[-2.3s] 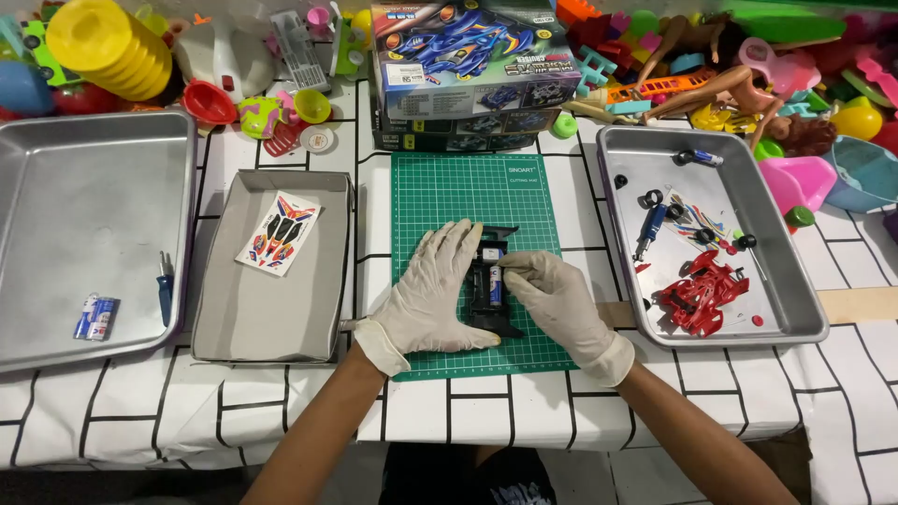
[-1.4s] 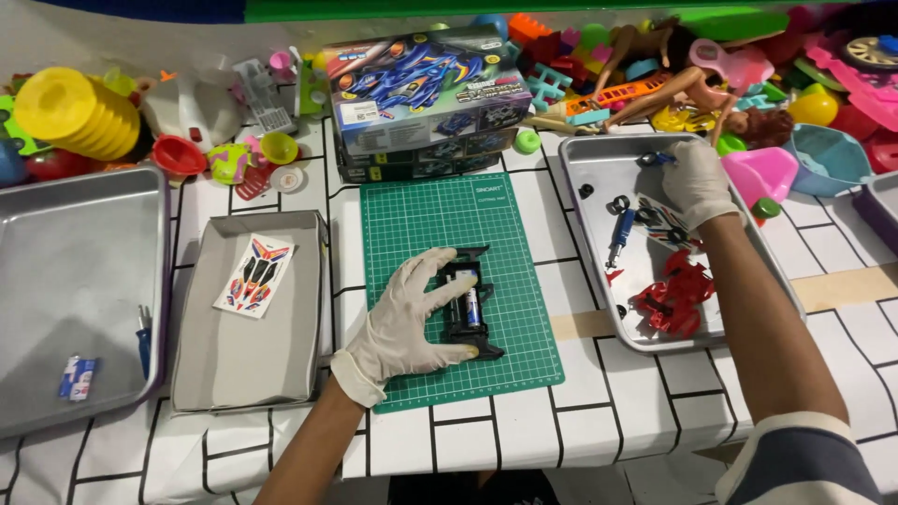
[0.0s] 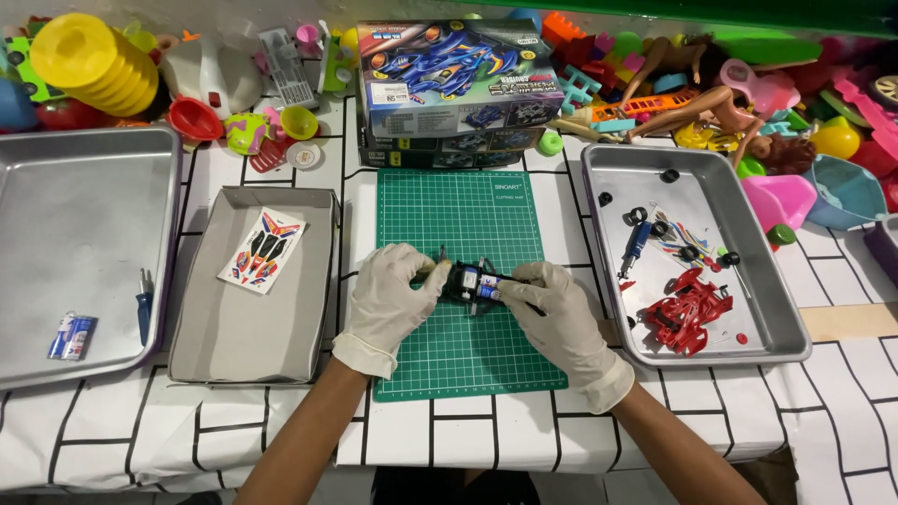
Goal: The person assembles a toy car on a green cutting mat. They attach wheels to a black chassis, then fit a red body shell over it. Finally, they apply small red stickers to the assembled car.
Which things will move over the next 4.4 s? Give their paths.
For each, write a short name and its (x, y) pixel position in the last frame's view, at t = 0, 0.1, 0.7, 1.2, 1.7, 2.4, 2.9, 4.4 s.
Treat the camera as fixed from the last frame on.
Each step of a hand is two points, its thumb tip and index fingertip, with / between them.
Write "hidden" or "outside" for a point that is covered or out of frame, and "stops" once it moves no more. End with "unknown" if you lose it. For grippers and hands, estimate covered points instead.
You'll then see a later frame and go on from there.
black toy car chassis: (480, 286) (481, 287) (481, 276) (462, 294) stops
blue and white battery: (481, 292) (483, 293) (486, 272) (468, 289) (466, 291) (468, 292) (469, 295) hidden
blue and white battery: (483, 281) (485, 281) (477, 268) (457, 286) (455, 290) (457, 292) (459, 295) hidden
left hand: (445, 273)/(433, 278) (454, 269)/(448, 240) (475, 285)/(465, 263) (463, 259)/(457, 255) (462, 262)/(461, 259) (464, 270)/(450, 259) (468, 272)/(452, 259) (455, 260)/(448, 252)
right hand: (508, 290)/(505, 286) (510, 307)/(504, 299) (485, 284)/(505, 247) (472, 286)/(481, 251) (470, 290)/(475, 263) (455, 311)/(474, 268) (450, 324)/(476, 271) (458, 302)/(460, 296)

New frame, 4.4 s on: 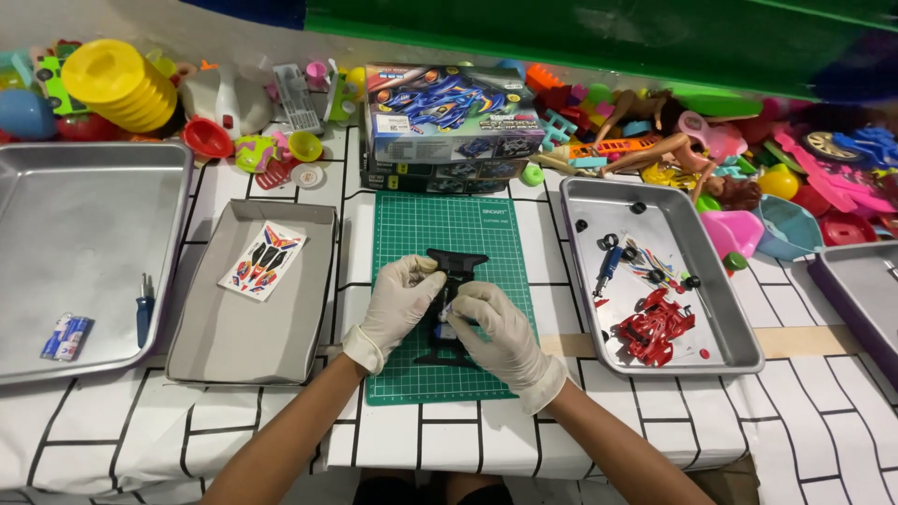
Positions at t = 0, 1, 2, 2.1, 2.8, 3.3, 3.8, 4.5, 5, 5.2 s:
right hand: (450, 311)/(452, 303) (483, 290)/(482, 271) (613, 276)/(617, 252) (613, 294)/(624, 254) (602, 285)/(619, 224) (469, 280)/(499, 215) (465, 286)/(485, 232) (473, 278)/(499, 244) (453, 282)/(477, 245) (453, 280)/(481, 244)

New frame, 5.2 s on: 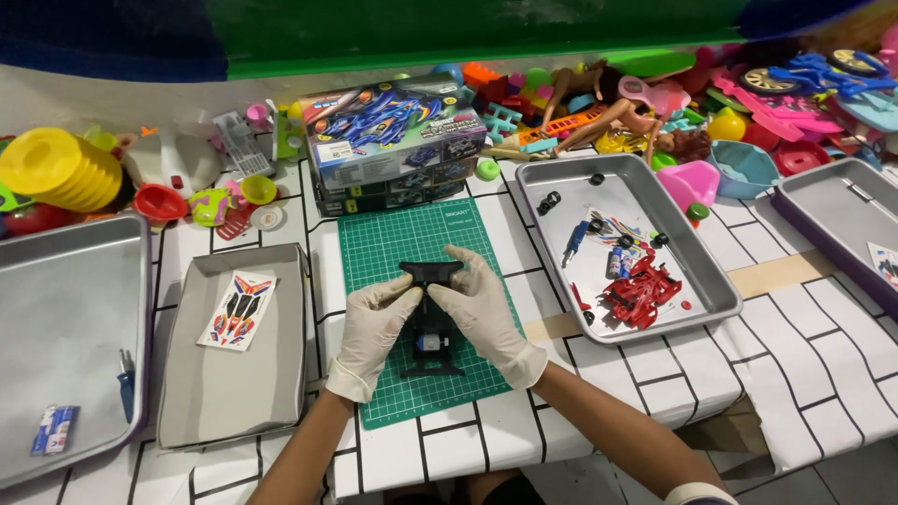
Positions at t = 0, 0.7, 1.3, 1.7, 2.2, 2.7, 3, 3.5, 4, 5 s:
black toy car chassis: (432, 320) (422, 308) (422, 307) (424, 309) (424, 308) (424, 304) (423, 303) (430, 306) stops
red car body shell: (640, 292) (658, 293) (666, 243) (623, 271) stops
small black plastic cover: hidden hidden hidden hidden (683, 286) (468, 275) (438, 276) (430, 277) stops
left hand: (424, 291)/(414, 274) (413, 282)/(399, 266) (413, 282)/(398, 266) (414, 282)/(400, 266) (405, 280)/(403, 267) (414, 283)/(402, 265) (413, 284)/(402, 265) (421, 293)/(408, 272) (420, 295)/(415, 276) (419, 287)/(415, 279)
right hand: (420, 289)/(442, 247) (642, 305)/(661, 256) (671, 248)/(683, 232) (667, 282)/(664, 261) (696, 298)/(685, 280) (474, 277)/(472, 253) (454, 284)/(442, 265) (444, 268)/(460, 264) (437, 272)/(451, 284) (442, 303)/(462, 259)

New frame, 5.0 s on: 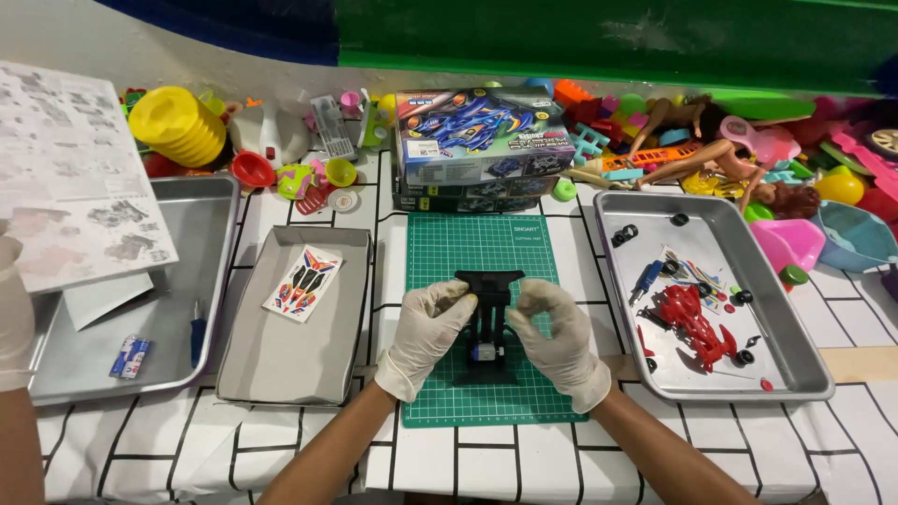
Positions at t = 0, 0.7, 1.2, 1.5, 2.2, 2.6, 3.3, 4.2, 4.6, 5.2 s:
black toy car chassis: (487, 327) (494, 343) (478, 321) (471, 317) (480, 314) (489, 312) stops
small black plastic cover: (490, 295) (495, 307) (478, 289) (468, 285) (472, 282) (481, 280) (486, 287) stops
thin metal shaft: hidden hidden hidden hidden (664, 332) (660, 300) hidden hidden hidden hidden
left hand: (480, 300)/(477, 291) (484, 313)/(484, 313) (464, 294)/(468, 292) (455, 293)/(460, 283) (457, 299)/(461, 278) (475, 310)/(464, 279) (479, 310)/(472, 280) (488, 325)/(476, 276) (486, 320)/(476, 274) (482, 304)/(477, 280)
right hand: (499, 320)/(528, 280) (509, 308)/(516, 308) (516, 284)/(514, 278) (649, 290)/(654, 266) (649, 340)/(635, 322) (662, 313)/(658, 297) (504, 319)/(492, 305) (497, 311)/(493, 297) (505, 311)/(498, 298) (499, 309)/(502, 306)

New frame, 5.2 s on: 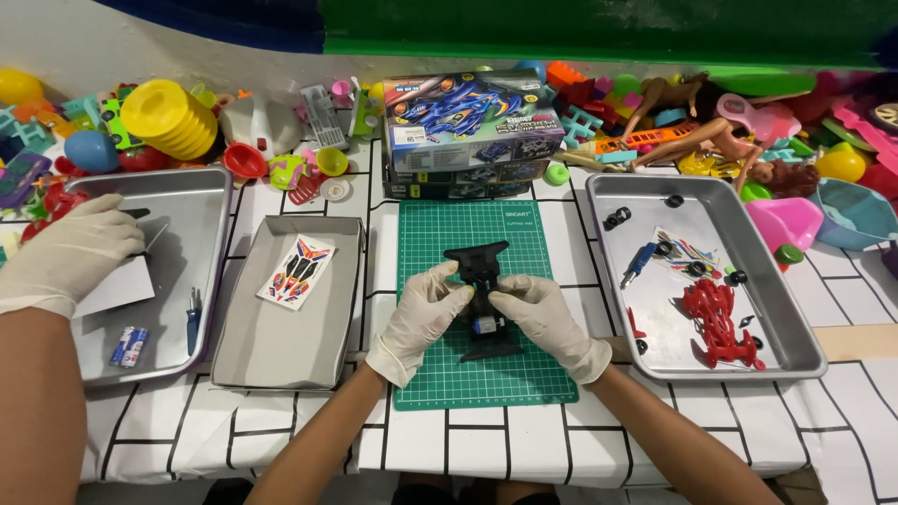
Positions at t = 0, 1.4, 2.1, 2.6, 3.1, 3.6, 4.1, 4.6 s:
small black plastic cover: (478, 269) (460, 291) stops
black toy wheel: (735, 278) (735, 278) (735, 278) (735, 278) (715, 274) (697, 270) (698, 273) (689, 274)
left hand: (473, 290)/(468, 266) (485, 324)/(472, 268) (485, 332)/(474, 260) (477, 317)/(451, 249) (477, 319)/(457, 257) stops
right hand: (489, 295)/(493, 292) (469, 333)/(489, 283) (477, 317)/(487, 275) (646, 242)/(649, 226) (734, 292)/(733, 277) (706, 269)/(696, 251) (705, 279)/(693, 261) (696, 283)/(685, 268)

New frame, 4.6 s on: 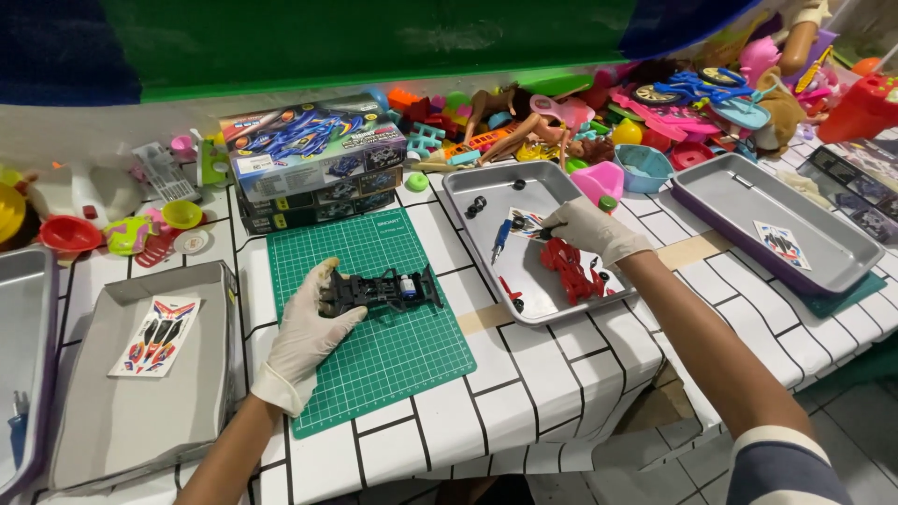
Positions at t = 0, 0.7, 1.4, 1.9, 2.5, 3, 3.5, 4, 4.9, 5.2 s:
black toy wheel: (543, 233) (545, 232) (549, 232) (552, 232) (525, 287) stops
right hand: (550, 238)/(539, 229) (548, 237)/(539, 228) (544, 231)/(540, 225) (567, 241)/(552, 229) (534, 287)/(525, 273) (568, 247)/(560, 229) (604, 283)/(596, 269) (564, 254)/(569, 226) (515, 225)/(513, 212) (518, 226)/(514, 212)

